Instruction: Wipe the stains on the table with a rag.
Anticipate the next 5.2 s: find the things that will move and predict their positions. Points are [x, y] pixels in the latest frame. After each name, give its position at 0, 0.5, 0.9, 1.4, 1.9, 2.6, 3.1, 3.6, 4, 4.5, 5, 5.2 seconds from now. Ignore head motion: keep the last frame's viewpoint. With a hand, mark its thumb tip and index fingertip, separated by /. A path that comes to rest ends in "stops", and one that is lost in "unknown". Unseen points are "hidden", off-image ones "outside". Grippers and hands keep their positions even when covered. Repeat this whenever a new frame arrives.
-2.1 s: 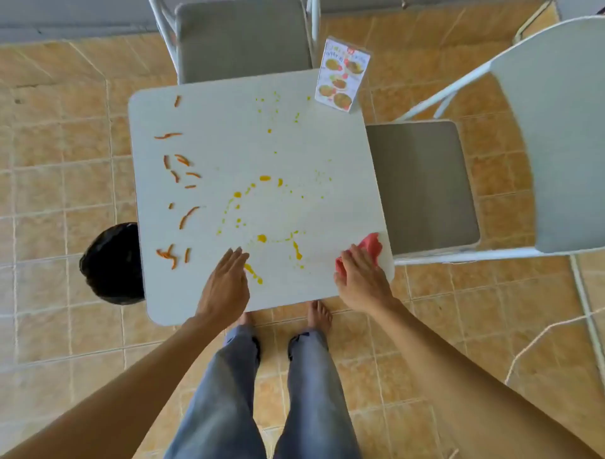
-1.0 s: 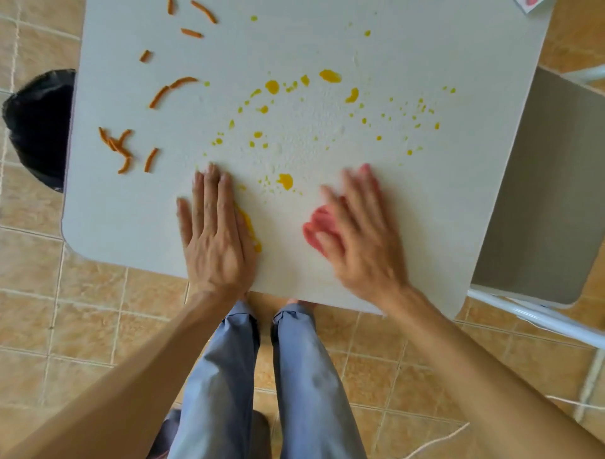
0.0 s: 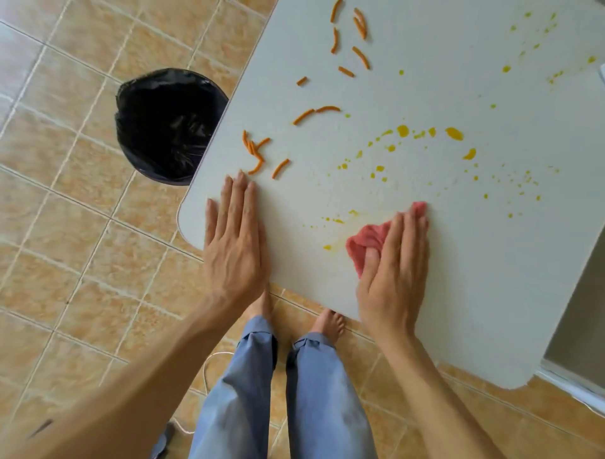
red rag: [383, 238] [324, 173] [327, 188] [401, 216] [503, 184] [434, 146] [373, 123] [391, 100] [390, 116] [529, 96] [559, 47] [566, 43]
left hand: [250, 219]/[240, 183] [251, 221]/[240, 182] [248, 222]/[239, 183] [364, 180]/[371, 137] [385, 163]/[376, 122] [385, 161]/[377, 123] [345, 168]/[333, 130] [344, 170]/[330, 129] [344, 168]/[328, 133] [436, 57]/[431, 14] [439, 53]/[428, 14] [440, 51]/[427, 14]
right hand: [379, 246]/[407, 221] [319, 176]/[344, 155] [320, 189]/[350, 167] [392, 223]/[406, 193] [508, 194]/[522, 164] [435, 154]/[442, 124] [373, 128]/[378, 101] [382, 96]/[406, 83] [383, 117]/[397, 92] [534, 87]/[546, 80] [548, 42]/[587, 34] [553, 42]/[600, 28]

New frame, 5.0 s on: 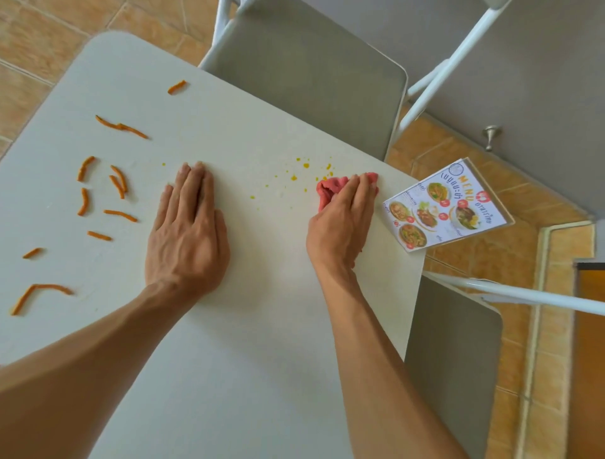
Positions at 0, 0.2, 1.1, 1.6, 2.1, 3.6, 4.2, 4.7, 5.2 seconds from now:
red rag: [340, 191] [345, 187] [256, 136] [312, 147] [271, 143] [128, 61] [139, 87] [178, 119] [158, 192]
orange stick crumbs: [99, 203] [99, 203] [99, 203] [99, 203] [99, 203] [111, 234] [65, 256] stops
left hand: [212, 210]/[197, 171] [211, 209]/[197, 171] [211, 207]/[197, 169] [211, 207]/[197, 168] [210, 211]/[197, 172] [11, 185]/[7, 141] [11, 183]/[6, 139] [3, 191]/[1, 139] outside
right hand: [328, 188]/[360, 180] [334, 187]/[368, 177] [256, 140]/[271, 110] [308, 151]/[331, 138] [264, 151]/[292, 130] [109, 64]/[123, 51] [126, 94]/[134, 87] [160, 121]/[178, 105] [144, 198]/[165, 169]

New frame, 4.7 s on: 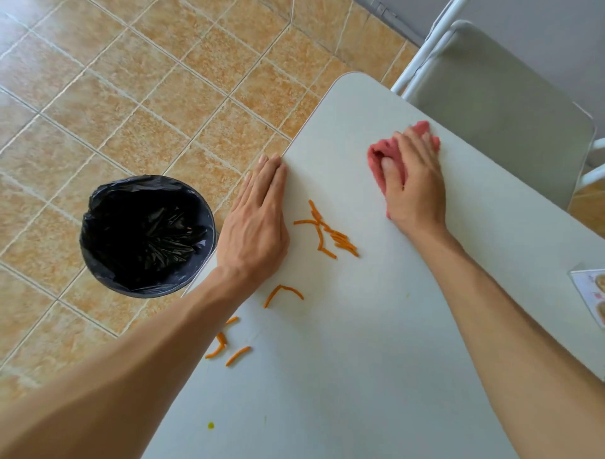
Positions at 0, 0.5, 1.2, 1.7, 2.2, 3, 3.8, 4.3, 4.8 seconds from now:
red rag: [397, 156] [376, 221] [327, 175] [297, 199] [321, 399] [221, 305] [292, 406] [293, 287] [313, 323]
orange stick crumbs: [307, 260] [307, 260] [307, 260] [307, 260] [307, 260] [281, 290] [279, 296] [259, 274] [264, 272]
left hand: [270, 204]/[275, 161] [217, 235]/[232, 187] [199, 238]/[200, 211] [148, 319]/[147, 294] [140, 324]/[150, 315] [54, 377]/[85, 362] [178, 314]/[185, 277] [209, 291]/[198, 257] [211, 293]/[198, 261]
right hand: [387, 158]/[394, 141] [369, 227]/[381, 201] [318, 185]/[321, 152] [290, 209]/[290, 181] [307, 438]/[316, 394] [194, 328]/[203, 292] [281, 438]/[292, 394] [279, 306]/[299, 269] [302, 338]/[319, 301]

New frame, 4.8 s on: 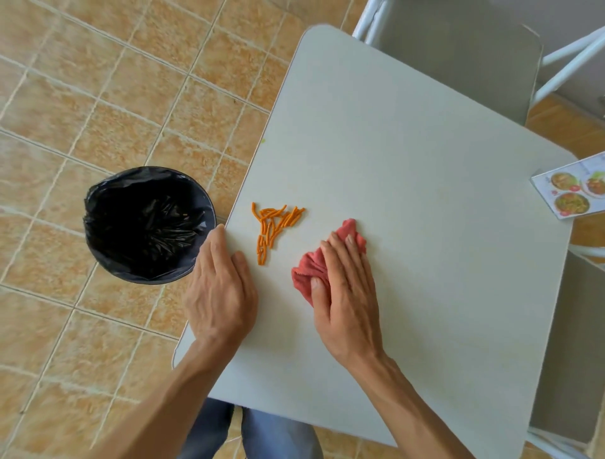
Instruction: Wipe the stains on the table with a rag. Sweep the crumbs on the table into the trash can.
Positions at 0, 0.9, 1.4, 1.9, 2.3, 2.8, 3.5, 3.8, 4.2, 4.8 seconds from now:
red rag: [326, 263] [339, 280] [339, 280] [339, 280] [339, 280] [334, 257] [233, 228] [312, 245] [252, 216] [282, 172]
trash can with black liner: [149, 225] [149, 225] [146, 219] [98, 197] [115, 198] [179, 188] [195, 215] [188, 215] [179, 218] [181, 199]
orange stick crumbs: [273, 227] [273, 227] [273, 227] [273, 227] [273, 227] [273, 227] [207, 221] [146, 196] stops
left hand: [234, 254]/[214, 231] [67, 221]/[50, 207] [92, 248]/[74, 215] [26, 219]/outside [28, 230]/[8, 159] [109, 214]/[71, 156] [133, 235]/[117, 174] [126, 234]/[105, 176] [110, 220]/[102, 175] [103, 201]/[88, 159]
right hand: [321, 273]/[328, 241] [168, 194]/[183, 166] [203, 228]/[200, 185] [182, 205]/[167, 150] [168, 178]/[156, 108] [319, 266]/[340, 243] [227, 236]/[222, 210] [301, 254]/[312, 236] [249, 227]/[249, 205] [279, 178]/[286, 151]

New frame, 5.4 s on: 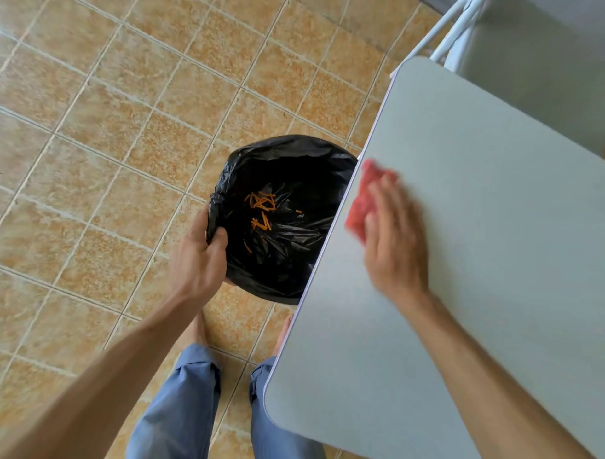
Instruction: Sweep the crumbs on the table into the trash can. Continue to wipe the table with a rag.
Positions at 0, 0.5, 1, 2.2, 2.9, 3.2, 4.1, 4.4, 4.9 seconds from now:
red rag: [369, 201] [327, 252] [363, 269] [363, 269] [348, 217] [397, 192] [417, 159] [360, 216] [412, 231]
trash can with black liner: [282, 218] [277, 226] [231, 213] [213, 214] stops
left hand: [218, 229]/[221, 199] [213, 237]/[215, 210] [157, 280]/[153, 269] [160, 228]/[145, 194] [321, 229]/[325, 203] [349, 259]/[356, 219] [332, 279]/[338, 232] [311, 306]/[312, 261] [314, 302]/[309, 262]
right hand: [375, 212]/[378, 183] [327, 266]/[330, 233] [260, 212]/[265, 176] [263, 237]/[267, 199] [338, 233]/[355, 202] [379, 192]/[391, 162] [402, 147]/[420, 126] [349, 226]/[351, 194] [403, 234]/[420, 212]

